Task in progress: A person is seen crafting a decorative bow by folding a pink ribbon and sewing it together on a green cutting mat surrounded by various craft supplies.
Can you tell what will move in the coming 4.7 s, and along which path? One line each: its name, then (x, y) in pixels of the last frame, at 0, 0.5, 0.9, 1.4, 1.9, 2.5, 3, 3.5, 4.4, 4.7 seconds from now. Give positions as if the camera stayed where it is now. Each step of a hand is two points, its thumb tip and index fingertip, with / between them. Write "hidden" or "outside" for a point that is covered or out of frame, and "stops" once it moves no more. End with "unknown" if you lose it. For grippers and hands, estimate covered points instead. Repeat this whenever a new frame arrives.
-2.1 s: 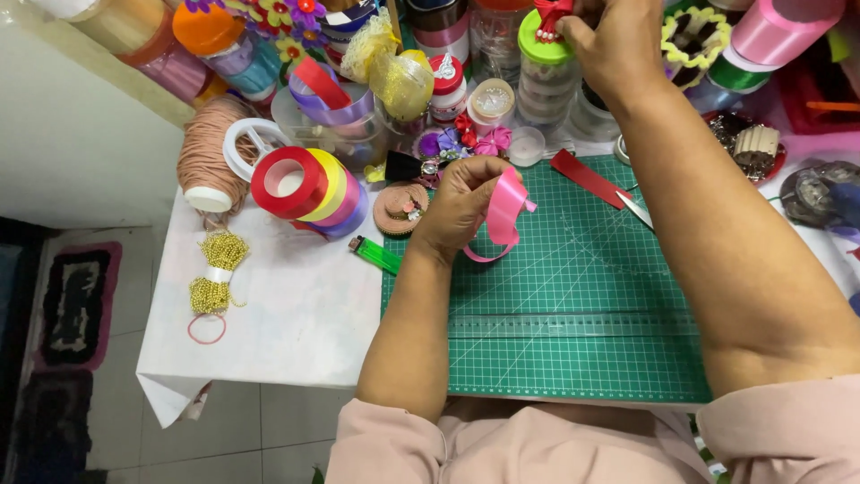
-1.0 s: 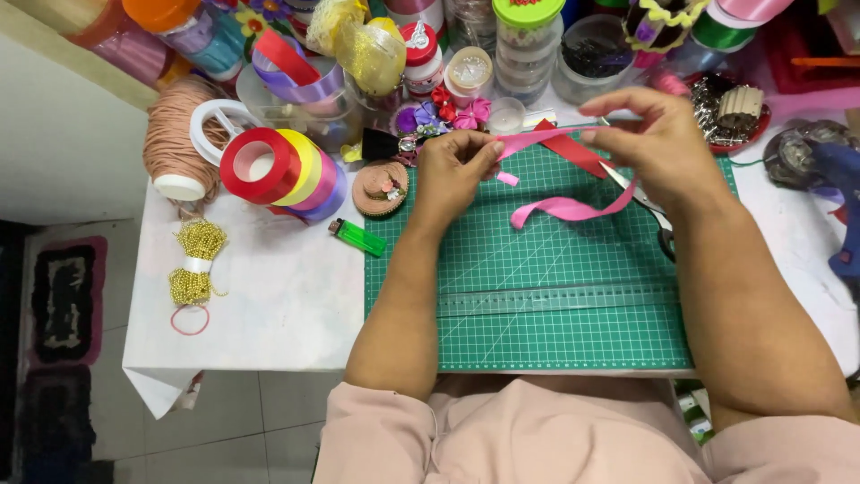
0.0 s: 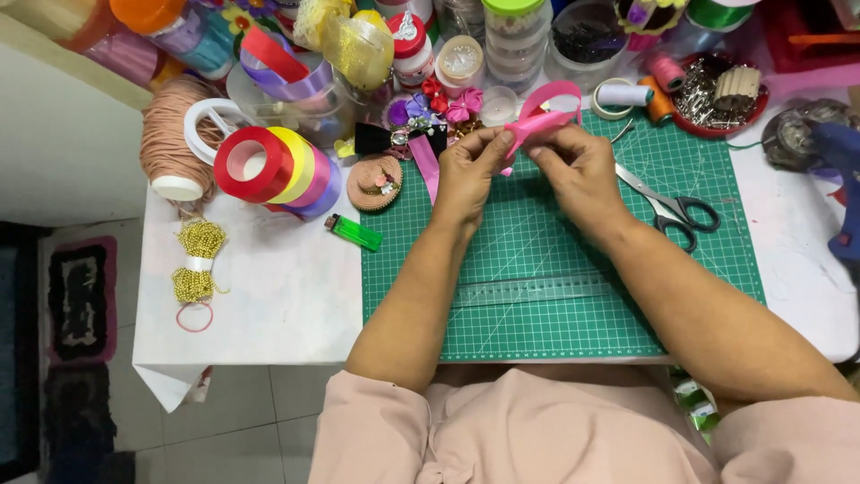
long pink satin ribbon: (544, 116) (551, 116) (551, 112) (547, 108) (543, 106) (543, 106) (545, 113) (564, 117) stops
left hand: (515, 128)/(513, 126) (527, 132)/(524, 126) (525, 134)/(521, 130) (517, 130)/(522, 130) (512, 129)/(516, 131) (512, 128)/(515, 131) (516, 128)/(517, 131) (529, 132)/(525, 127) (540, 147)/(536, 128) (542, 147)/(536, 127)
right hand: (529, 148)/(520, 138) (523, 142)/(529, 142) (520, 139)/(527, 150) (509, 155)/(535, 148) (515, 149)/(537, 161) (514, 148)/(535, 164) (518, 154)/(534, 166) (521, 141)/(530, 143) (540, 134)/(544, 141) (543, 133)/(546, 139)

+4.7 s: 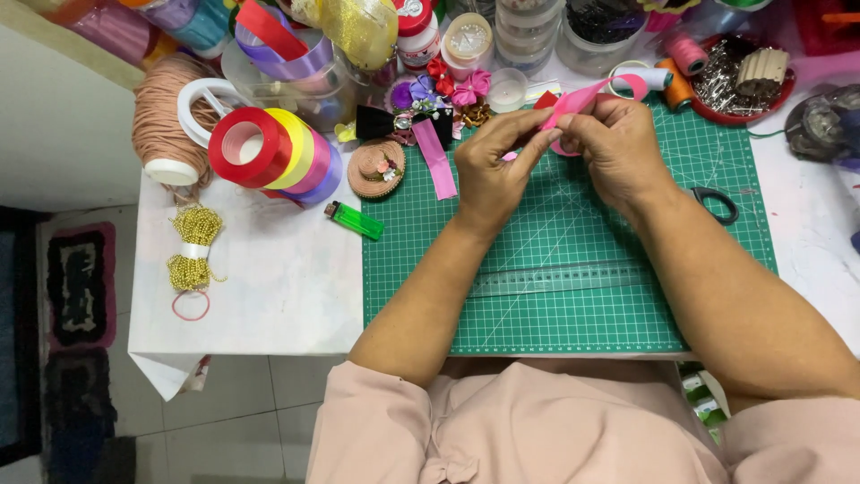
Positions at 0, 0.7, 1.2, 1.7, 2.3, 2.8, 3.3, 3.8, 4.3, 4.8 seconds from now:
long pink satin ribbon: (583, 98) (587, 104) (587, 104) (584, 106) (588, 104) (607, 91) (620, 64) (654, 81) (619, 138) (628, 129)
left hand: (556, 134)/(550, 112) (551, 129)/(541, 106) (546, 125)/(544, 116) (542, 121)/(540, 117) (542, 124)/(542, 116) (534, 123)/(536, 123) (513, 115)/(516, 112) (516, 117)/(518, 118) (529, 146)/(527, 154) (537, 143)/(537, 149)
right hand: (556, 120)/(559, 126) (541, 125)/(550, 129) (536, 139)/(545, 143) (537, 141)/(546, 149) (541, 135)/(546, 137) (566, 109)/(571, 92) (662, 64)/(652, 75) (670, 52)/(663, 49) (561, 169)/(530, 134) (550, 154)/(555, 151)

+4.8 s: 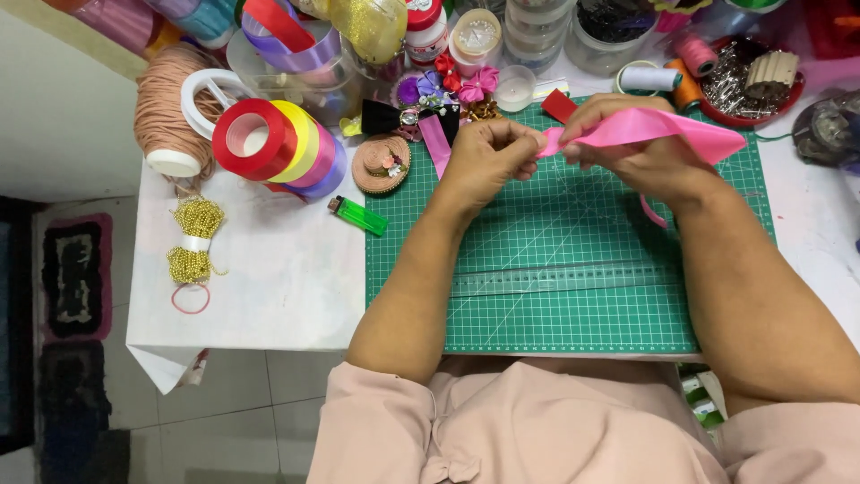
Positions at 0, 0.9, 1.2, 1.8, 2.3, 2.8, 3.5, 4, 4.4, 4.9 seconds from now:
long pink satin ribbon: (638, 128) (656, 103) (627, 129) (631, 77) (613, 170) (597, 183) (563, 188) (556, 201) (524, 207) (443, 197)
left hand: (545, 140)/(545, 146) (548, 131)/(547, 136) (539, 121)/(542, 126) (524, 110)/(526, 109) (548, 120)/(548, 120) (548, 117)/(547, 117) (519, 108)/(519, 110) (518, 110)/(519, 114) (476, 94)/(482, 97) (380, 84)/(385, 77)
right hand: (559, 151)/(563, 149) (573, 138)/(590, 116) (567, 112)/(579, 99) (585, 101)/(557, 95) (576, 145)/(567, 116) (555, 142)/(549, 123) (529, 147)/(517, 111) (538, 143)/(515, 113) (513, 171)/(484, 132) (512, 307)/(458, 225)

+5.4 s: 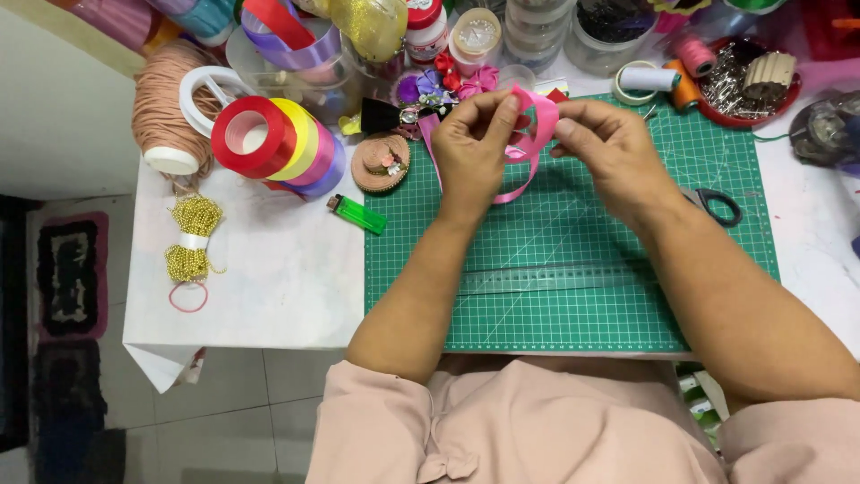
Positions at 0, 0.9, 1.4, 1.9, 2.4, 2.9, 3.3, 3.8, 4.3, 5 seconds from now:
long pink satin ribbon: (536, 137) (559, 150) (564, 149) (568, 154) (568, 156) (567, 158) (564, 160) (560, 161) stops
left hand: (514, 103)/(516, 93) (548, 117)/(548, 109) (552, 121)/(554, 114) (559, 125)/(560, 116) (563, 128)/(563, 121) (566, 123)/(563, 114) (567, 126)/(562, 118) (561, 126)/(560, 121) (551, 122)/(553, 121) (548, 117)/(546, 111)
right hand: (556, 123)/(542, 116) (561, 113)/(573, 117) (565, 110)/(558, 97) (569, 109)/(562, 98) (569, 109)/(563, 107) (573, 104)/(563, 100) (573, 105)/(565, 115) (572, 106)/(565, 121) (558, 107)/(557, 113) (550, 110)/(549, 107)

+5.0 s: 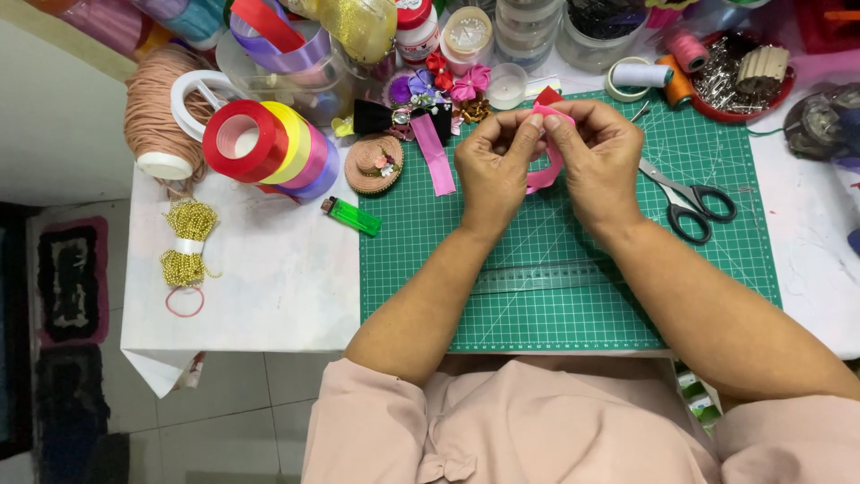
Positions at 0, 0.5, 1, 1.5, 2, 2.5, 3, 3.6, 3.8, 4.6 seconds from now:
left hand: (541, 117)/(539, 111) (547, 119)/(544, 111) (551, 122)/(549, 114) (552, 122)/(550, 115) (551, 123)/(549, 117) (545, 121)/(551, 119) (551, 128)/(553, 127) (537, 119)/(542, 115) stops
right hand: (542, 110)/(541, 107) (551, 105)/(552, 103) (561, 102)/(555, 113) (555, 105)/(552, 117) (560, 104)/(561, 113) (552, 106)/(551, 111) (556, 111)/(559, 121) (547, 111)/(548, 105) (543, 107)/(543, 104) (547, 111)/(549, 116)

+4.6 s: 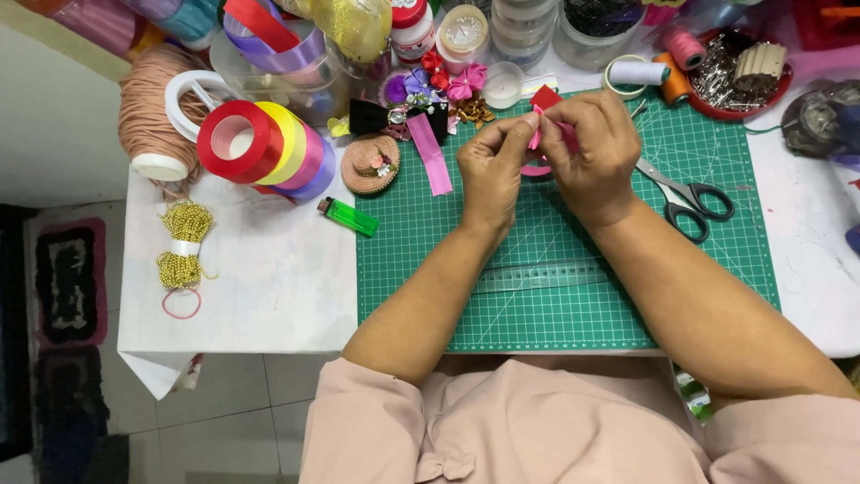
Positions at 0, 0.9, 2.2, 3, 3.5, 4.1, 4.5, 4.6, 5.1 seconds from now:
long pink satin ribbon: (539, 147) (529, 147) (522, 140) (555, 145) (558, 148) (559, 156) (549, 216) (539, 219) (542, 223)
left hand: (534, 117)/(538, 115) (529, 114)/(535, 127) (515, 106)/(520, 92) (547, 127)/(525, 76) (551, 129)/(538, 89) (554, 129)/(549, 117) (546, 139)/(538, 125) (549, 142)/(540, 126) (550, 149)/(540, 136)
right hand: (544, 109)/(546, 114) (537, 112)/(533, 115) (544, 123)/(518, 88) (543, 118)/(544, 108) (553, 109)/(558, 111) (553, 111)/(561, 115) (557, 129)/(547, 125) (560, 133)/(547, 126) (563, 133)/(553, 133)

